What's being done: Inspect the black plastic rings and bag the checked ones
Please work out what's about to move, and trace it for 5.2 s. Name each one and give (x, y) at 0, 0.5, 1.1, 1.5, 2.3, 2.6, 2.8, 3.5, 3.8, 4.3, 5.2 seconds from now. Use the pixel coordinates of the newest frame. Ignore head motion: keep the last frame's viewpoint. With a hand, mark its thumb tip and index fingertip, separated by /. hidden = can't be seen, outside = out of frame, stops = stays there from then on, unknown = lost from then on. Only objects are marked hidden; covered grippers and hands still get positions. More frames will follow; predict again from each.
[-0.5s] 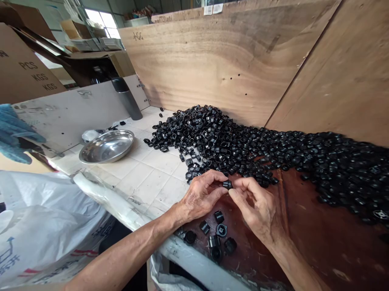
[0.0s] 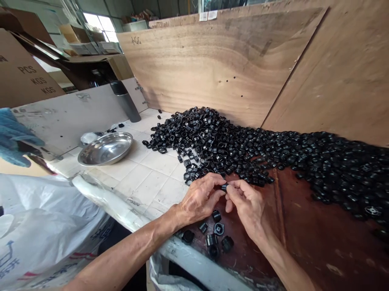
black plastic ring: (224, 188) (202, 221) stops
black plastic ring: hidden hidden (199, 191) (206, 196) (212, 196) (214, 197) (212, 195) (212, 195) (211, 194) (212, 201) (214, 216)
small black plastic insert: hidden (226, 187) (222, 196) (212, 195) hidden hidden hidden hidden hidden hidden hidden
left hand: (223, 192)/(229, 185) (202, 202)/(192, 211) (198, 193)/(201, 189) (205, 203)/(206, 189) (209, 202)/(212, 194) (213, 203)/(213, 195) (211, 200)/(211, 192) (209, 202)/(211, 193) (209, 201)/(210, 192) (209, 205)/(216, 201) (208, 189)/(209, 187)
right hand: (228, 186)/(228, 191) (229, 190)/(228, 185) (223, 195)/(217, 194) (216, 196)/(209, 191) (217, 199)/(214, 198) (220, 193)/(219, 201) (219, 197)/(216, 202) (215, 196)/(214, 200) (217, 197)/(215, 200) (214, 194)/(217, 204) (225, 191)/(220, 186)

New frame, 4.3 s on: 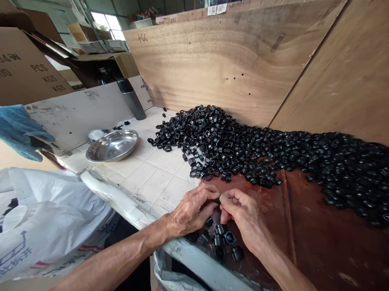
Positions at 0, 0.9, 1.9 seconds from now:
black plastic ring: (218, 201) (220, 216) (220, 216)
left hand: (214, 205)/(222, 201) (214, 189)/(214, 187) (223, 191)/(220, 183)
right hand: (220, 194)/(222, 205) (231, 191)/(225, 186) (229, 190)/(228, 186)

